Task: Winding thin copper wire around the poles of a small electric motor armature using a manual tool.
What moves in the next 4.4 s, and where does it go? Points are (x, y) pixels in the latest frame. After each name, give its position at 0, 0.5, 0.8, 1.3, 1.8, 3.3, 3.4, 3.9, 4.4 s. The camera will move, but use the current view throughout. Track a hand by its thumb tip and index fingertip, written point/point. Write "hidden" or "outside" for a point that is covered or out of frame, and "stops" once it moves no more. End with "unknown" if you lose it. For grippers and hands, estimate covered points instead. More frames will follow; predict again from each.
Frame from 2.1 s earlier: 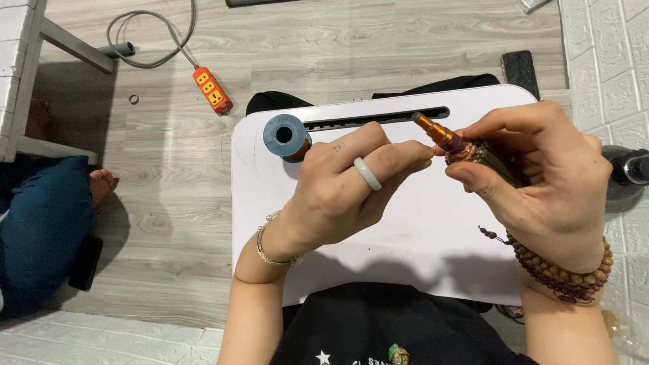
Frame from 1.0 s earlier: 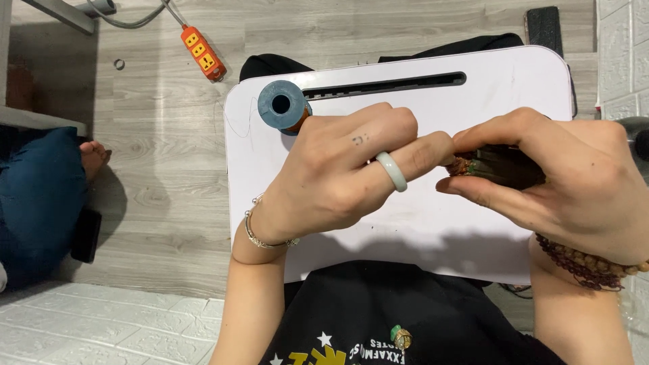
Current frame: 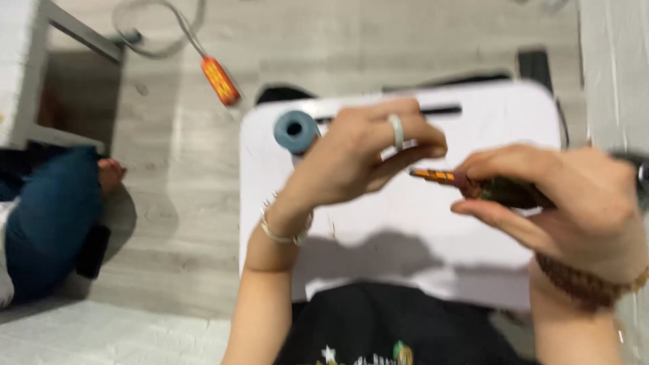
dark winding tool with copper-orange tip: (479, 186) (491, 131) (488, 127) (476, 135) (473, 150) (487, 165) (489, 152) (478, 131) (473, 133)
left hand: (438, 150)/(440, 146) (433, 130)/(441, 124) (430, 133)/(441, 131) (419, 126)/(442, 128) (413, 131)/(435, 138) (440, 141)/(442, 139) (435, 130)/(441, 125) (435, 126)/(437, 112) (431, 124)/(440, 109)
right hand: (452, 209)/(468, 166) (470, 149)/(495, 109) (480, 135)/(491, 106) (457, 139)/(467, 120) (450, 159)/(451, 142) (471, 180)/(463, 157) (472, 166)/(467, 138) (467, 142)/(471, 116) (484, 118)/(466, 104)

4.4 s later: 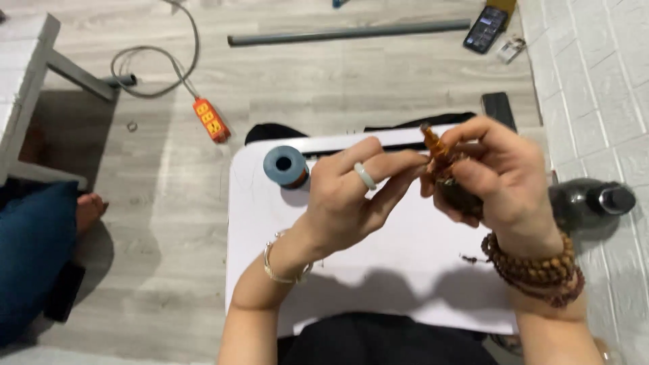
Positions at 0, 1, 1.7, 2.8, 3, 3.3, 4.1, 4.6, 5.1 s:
dark winding tool with copper-orange tip: (449, 174) (451, 166) (438, 166) (438, 129) (428, 149) (419, 160) (408, 160) (391, 168) (400, 162)
left hand: (414, 167)/(421, 155) (410, 175)/(414, 163) (401, 165)/(402, 162) (426, 177)/(422, 174) (434, 164)/(438, 122) (420, 154)/(421, 141) (421, 163)/(423, 146) (412, 168)/(410, 153) (400, 171)/(400, 149)
right hand: (457, 163)/(441, 150) (422, 177)/(449, 146) (411, 169)/(432, 149) (435, 132)/(434, 99) (437, 144)/(422, 115) (431, 149)/(419, 118) (432, 159)/(434, 123) (415, 151)/(413, 140) (409, 159)/(399, 160)

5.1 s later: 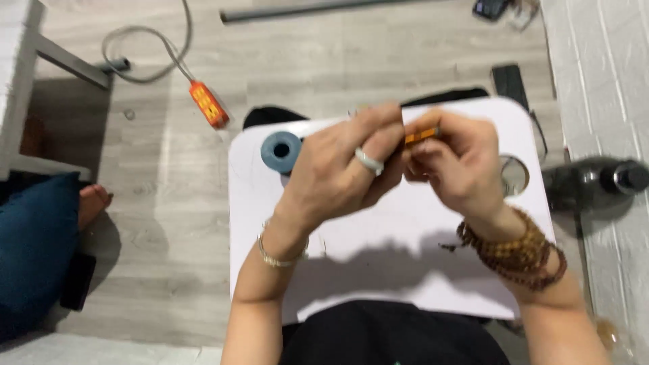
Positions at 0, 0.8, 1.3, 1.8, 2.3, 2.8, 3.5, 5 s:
dark winding tool with copper-orange tip: (404, 142) (392, 158) (393, 168) (377, 169) (358, 175) (341, 179) (324, 184) (264, 213)
small copper-wound motor armature: hidden hidden hidden hidden (385, 179) (389, 168) (382, 169) (396, 161)
thin copper wire strand: hidden hidden hidden (386, 138) (381, 141) (373, 136) (361, 142) (347, 147)
left hand: (404, 151)/(404, 128) (396, 157)/(392, 143) (395, 164)/(396, 159) (384, 165)/(387, 155) (373, 171)/(363, 156) (358, 175)/(350, 159) (341, 182)/(333, 167) (272, 217)/(290, 197)
right hand: (414, 140)/(403, 141) (411, 162)/(402, 149) (397, 141)/(393, 143) (393, 130)/(390, 134) (388, 123)/(390, 125) (384, 121)/(385, 124) (373, 122)/(376, 130) (372, 113)/(374, 121)

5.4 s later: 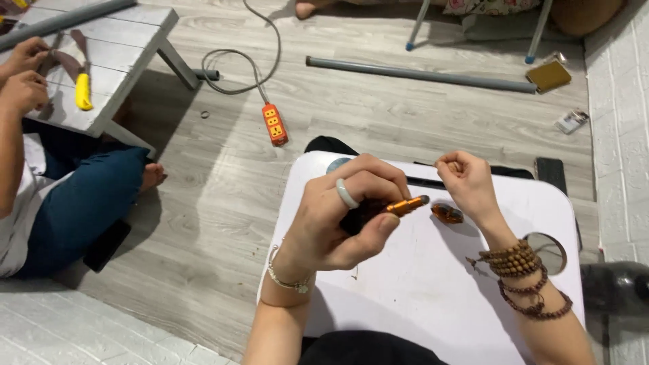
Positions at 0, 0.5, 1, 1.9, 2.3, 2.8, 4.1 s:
dark winding tool with copper-orange tip: (377, 212) (369, 213) (370, 223) (380, 283) (288, 269) (247, 284) (176, 226)
small copper-wound motor armature: (446, 213) (447, 207) (466, 220) (463, 217) stops
thin copper wire strand: (425, 179) (423, 181) (422, 187) (433, 202) (393, 212) (348, 222) (207, 178)
left hand: (394, 216)/(397, 200) (386, 216)/(389, 203) (387, 229)/(392, 216) (396, 296)/(409, 278) (274, 281)/(306, 263) (224, 301)/(240, 273) (146, 238)/(177, 233)
right hand: (437, 163)/(436, 170) (440, 163)/(439, 171) (439, 166)/(439, 174) (442, 162)/(440, 169) (429, 170)/(432, 177) (430, 173)/(431, 179) (444, 188)/(438, 188)

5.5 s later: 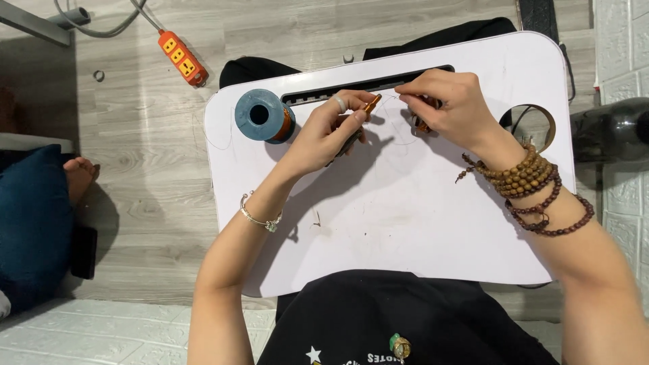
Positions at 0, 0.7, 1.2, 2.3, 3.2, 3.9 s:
dark winding tool with copper-orange tip: (355, 122) (359, 122) (362, 131) (362, 130) (372, 141) (372, 141)
thin copper wire strand: (393, 101) (394, 125) (391, 131) hidden (391, 113) (393, 116)
left hand: (359, 112)/(369, 120) (366, 114)/(369, 121) (367, 122)/(375, 130) (376, 127)/(376, 122) (370, 139)/(377, 131) (380, 135)/(373, 131)
right hand: (403, 92)/(396, 90) (395, 104)/(394, 98) (396, 100)/(396, 95) (399, 104)/(398, 102) (398, 116)/(395, 113) (404, 109)/(407, 110)

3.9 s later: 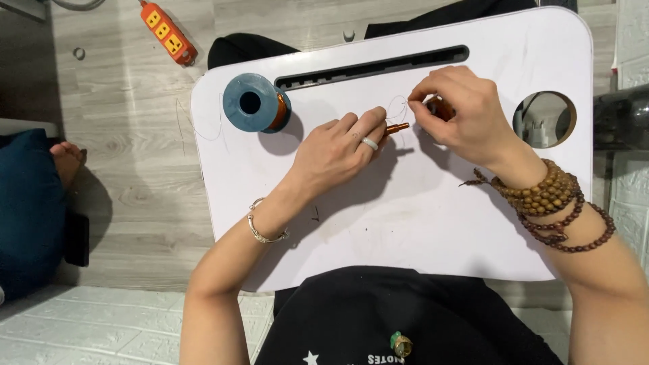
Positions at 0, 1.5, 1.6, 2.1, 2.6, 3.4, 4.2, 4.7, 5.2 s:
dark winding tool with copper-orange tip: (375, 134) (376, 138) (379, 142) (381, 141) (377, 136) (376, 129) (343, 126) (329, 123) (280, 126)
small copper-wound motor armature: (440, 112) (440, 112) (440, 112) (440, 112) (401, 138) (404, 134) (412, 131) stops
thin copper wire strand: (399, 106) (396, 109) (394, 112) (387, 114) (384, 105) (379, 102) (388, 119) (384, 118) (377, 86)
left hand: (384, 128)/(376, 123) (373, 136)/(377, 135) (379, 142)/(383, 139) (378, 140)/(384, 142) (380, 135)/(377, 134) (363, 131)/(371, 126) (358, 124)/(347, 116) (340, 118)/(333, 110) (294, 118)/(294, 108)
right hand: (411, 99)/(415, 100) (409, 112)/(409, 103) (406, 107)/(406, 99) (401, 107)/(405, 103) (398, 111)/(405, 98) (404, 110)/(401, 88) (419, 109)/(415, 111) (417, 114)/(416, 116) (436, 81)/(433, 86)

